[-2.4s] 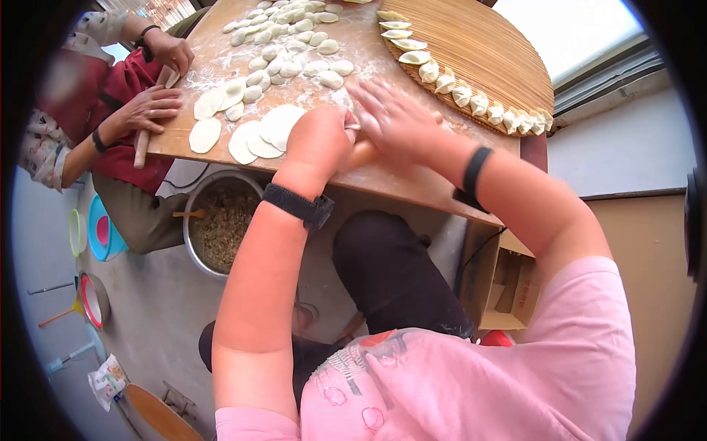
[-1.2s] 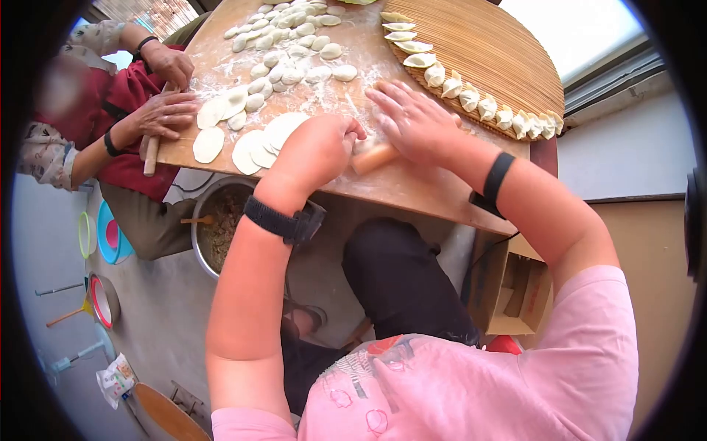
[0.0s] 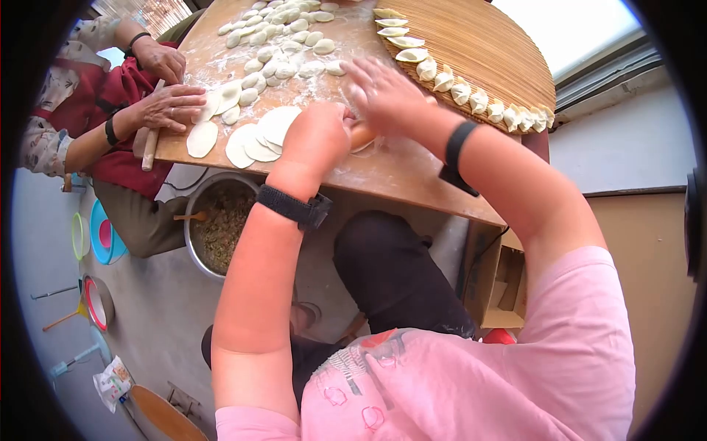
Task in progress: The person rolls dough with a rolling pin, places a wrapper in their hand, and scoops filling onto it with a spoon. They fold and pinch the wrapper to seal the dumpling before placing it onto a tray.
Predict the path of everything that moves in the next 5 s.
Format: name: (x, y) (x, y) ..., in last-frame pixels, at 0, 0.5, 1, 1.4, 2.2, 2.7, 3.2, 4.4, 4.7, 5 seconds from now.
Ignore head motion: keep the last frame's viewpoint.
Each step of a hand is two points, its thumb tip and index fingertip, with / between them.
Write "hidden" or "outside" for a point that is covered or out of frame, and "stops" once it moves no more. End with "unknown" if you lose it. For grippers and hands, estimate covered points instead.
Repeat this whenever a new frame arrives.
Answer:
wooden rolling pin: (387, 121) (391, 127) (394, 140) (391, 123) (393, 134) (390, 129) (397, 153) (397, 149) (392, 121) (397, 135)
white dough wrapper: (357, 135) (358, 141) (359, 134) (361, 136) (355, 135) (356, 144) (291, 126) stops
white dough wrapper: (312, 68) (312, 68) (312, 68) (312, 68) (312, 68) (312, 68) (312, 68) (364, 136) (363, 141) (365, 132)
left hand: (348, 126)/(348, 124) (348, 129)/(345, 124) (352, 132)/(349, 126) (356, 130)/(350, 128) (345, 133)/(342, 130) (350, 132)/(347, 132) (292, 89)/(297, 74) (358, 123)/(354, 120) (356, 130)/(353, 126) (359, 129)/(356, 127)
right hand: (357, 102)/(354, 85) (363, 108)/(350, 82) (371, 119)/(359, 92) (358, 105)/(361, 92) (368, 115)/(357, 92) (365, 105)/(352, 81) (383, 143)/(368, 113) (378, 125)/(368, 100) (362, 101)/(356, 83) (373, 105)/(360, 82)

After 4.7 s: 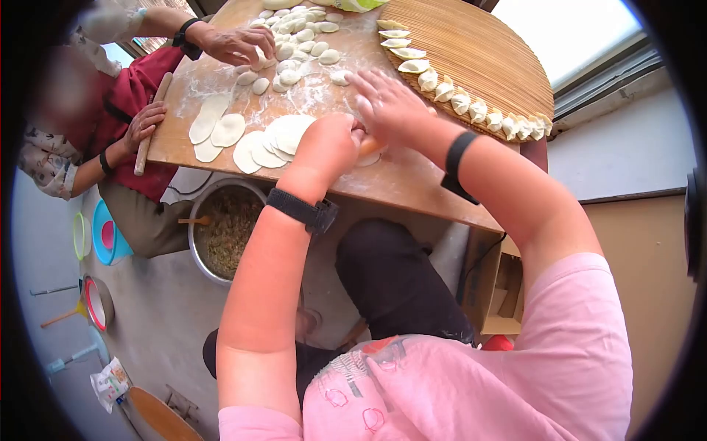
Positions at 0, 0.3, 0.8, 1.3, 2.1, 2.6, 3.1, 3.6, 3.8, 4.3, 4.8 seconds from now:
wooden rolling pin: (394, 130) (399, 144) (399, 138) (398, 131) (404, 159) (401, 158) (397, 150) (400, 156) (395, 135) (376, 78) (348, 55)
white dough wrapper: (367, 149) (368, 141) (368, 139) (370, 141) (370, 147) (370, 147) (364, 144) (367, 148) (366, 147) (241, 169) (181, 269)
metal spoon: hidden hidden hidden (261, 231) (261, 231) (261, 231) (261, 231) (261, 231) (261, 231) (261, 231) (235, 245)
left hand: (360, 138)/(357, 135) (362, 137)/(359, 135) (365, 138)/(359, 140) (363, 138)/(358, 137) (358, 140)/(357, 137) (359, 138)/(356, 136) (356, 143)/(358, 138) (356, 148)/(351, 149) (356, 141)/(348, 141) (222, 167)/(236, 143) (172, 271)/(175, 259)
right hand: (366, 110)/(360, 93) (376, 115)/(364, 92) (375, 111)/(363, 88) (371, 107)/(362, 85) (388, 140)/(377, 111) (386, 136)/(372, 110) (378, 125)/(364, 99) (384, 136)/(372, 112) (370, 122)/(362, 102) (379, 85)/(372, 71) (254, 231)/(249, 226)

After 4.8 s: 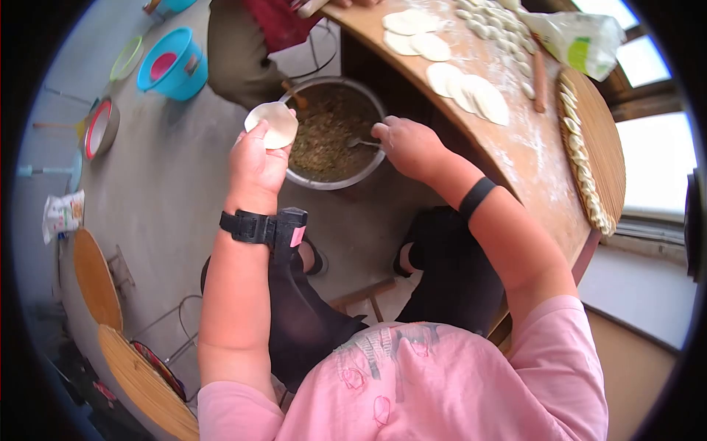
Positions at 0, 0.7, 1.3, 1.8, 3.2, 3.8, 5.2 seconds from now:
white dough wrapper: (272, 125) (273, 147) (277, 150) (290, 149) (284, 140) (293, 141) (309, 138)
metal spoon: (365, 142) (345, 158) (345, 166) (313, 142) (315, 131) (316, 130) hidden
left hand: (259, 119)/(268, 110) (254, 139)/(269, 132) (259, 141)/(273, 135) (267, 142)/(286, 133) (261, 138)/(281, 124) (269, 136)/(291, 126) (263, 128)/(312, 119)
right hand: (384, 143)/(380, 136) (371, 164)/(361, 159) (365, 165)/(358, 165) (347, 149)/(332, 145) (367, 141)/(342, 133) (364, 137)/(345, 131) (335, 149)/(327, 140)

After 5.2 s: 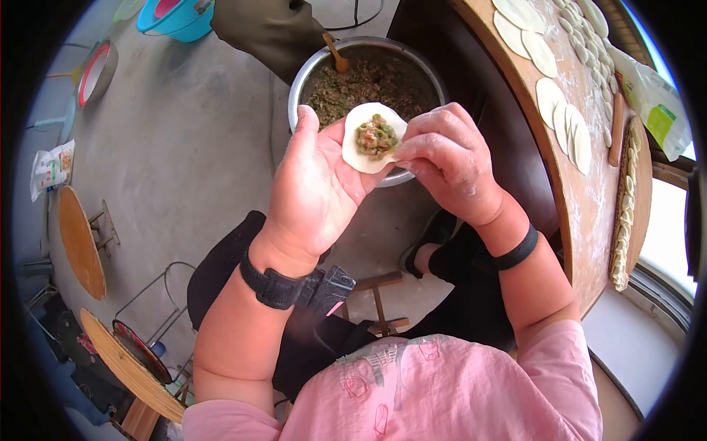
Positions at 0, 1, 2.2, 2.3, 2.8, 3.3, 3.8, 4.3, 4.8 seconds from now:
white dough wrapper: (373, 138) (403, 179) (409, 177) (405, 180) (406, 201) (405, 205) (398, 155) (399, 162) (405, 171)
left hand: (298, 105)/(381, 107) (357, 155)/(411, 122) (395, 176)/(423, 138) (392, 167)/(429, 148) (391, 168)/(424, 156) (396, 176)/(421, 159) (269, 124)/(405, 103) (299, 122)/(416, 108) (315, 120)/(423, 110)
right hand: (407, 161)/(403, 150) (421, 167)/(427, 157) (417, 174)/(374, 175) (421, 166)/(374, 178) (409, 178)/(371, 163) (407, 181)/(375, 159) (387, 206)/(392, 112) (417, 153)/(410, 138) (402, 174)/(397, 155)

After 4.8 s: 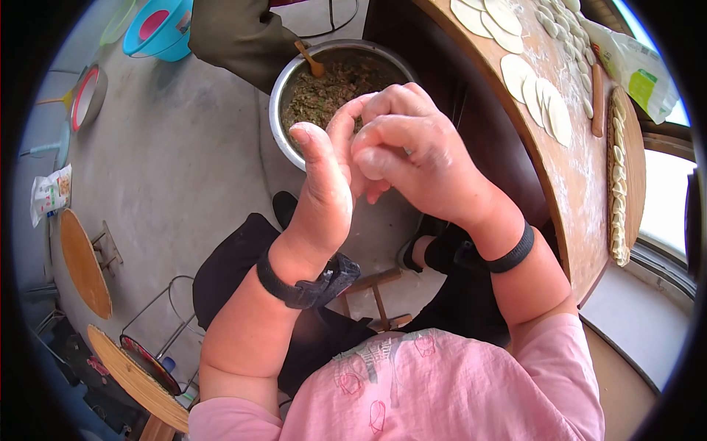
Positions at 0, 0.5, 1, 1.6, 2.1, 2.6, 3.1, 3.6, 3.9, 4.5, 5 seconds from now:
white dough wrapper: (559, 118) (559, 118) (559, 118) (559, 118) (559, 118) (559, 118) (559, 118) (560, 107) (344, 129) (300, 131) (299, 130)
white dough wrapper: (369, 157) (343, 129) (387, 144) (643, 194) (627, 165) (620, 167) (630, 173) (630, 173) (630, 173) hidden hidden
metal spoon: hidden hidden hidden (425, 162) (425, 162) (425, 162) (425, 162) (425, 162) (399, 142) (381, 137) (381, 160)
left hand: (272, 116)/(382, 99) (244, 116)/(352, 91) (288, 99)/(372, 85) (436, 108)/(465, 138) (468, 96)/(482, 131) (464, 102)/(478, 137) (455, 108)/(477, 144) (385, 95)/(447, 121) (316, 105)/(357, 99) (271, 119)/(300, 103) (267, 117)/(298, 103)
right hand: (364, 159)/(357, 141) (378, 139)/(380, 128) (407, 145)/(411, 130) (650, 191)/(647, 190) (633, 164)/(629, 160) (628, 168)/(622, 169) (574, 132)/(572, 129) (566, 106)/(554, 100) (420, 144)/(418, 133) (408, 151)/(401, 145) (404, 168)/(395, 165)

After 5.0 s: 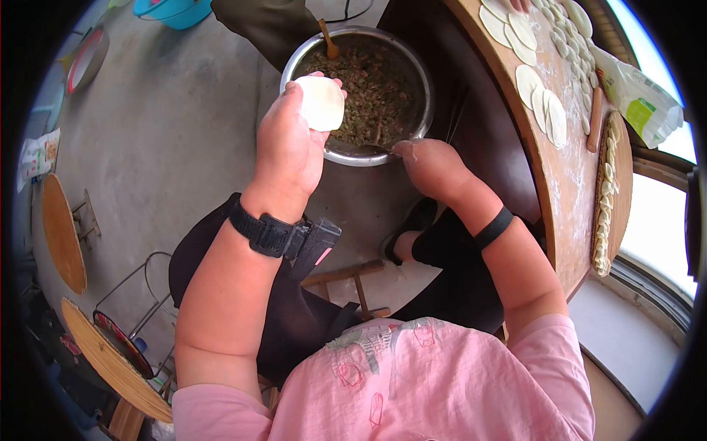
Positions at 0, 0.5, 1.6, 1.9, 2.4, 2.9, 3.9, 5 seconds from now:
white dough wrapper: (318, 103) (303, 104) (301, 92) (302, 93) (302, 95) (338, 102) (374, 116) (411, 153)
metal spoon: (384, 148) (379, 116) (404, 142) (382, 150) (387, 146) (366, 98) hidden hidden
left hand: (290, 83)/(321, 76) (274, 85)/(305, 77) (238, 79)/(301, 63) (239, 76)/(302, 63) (242, 78)/(302, 65) (268, 77)/(338, 71) (293, 70)/(381, 82) (473, 188)/(429, 112)
right hand: (410, 156)/(400, 153) (416, 128)/(398, 126) (422, 145)/(415, 140) (410, 159)/(397, 154) (415, 148)/(399, 143) (413, 131)/(392, 106) (400, 140)/(398, 127) (427, 141)/(440, 130)

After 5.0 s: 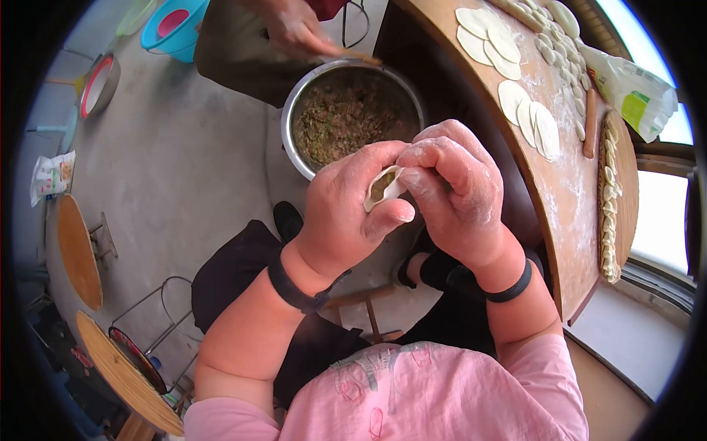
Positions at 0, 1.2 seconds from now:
left hand: (430, 219)/(401, 147) (373, 145)/(416, 153)
right hand: (397, 176)/(406, 165) (393, 142)/(371, 184)

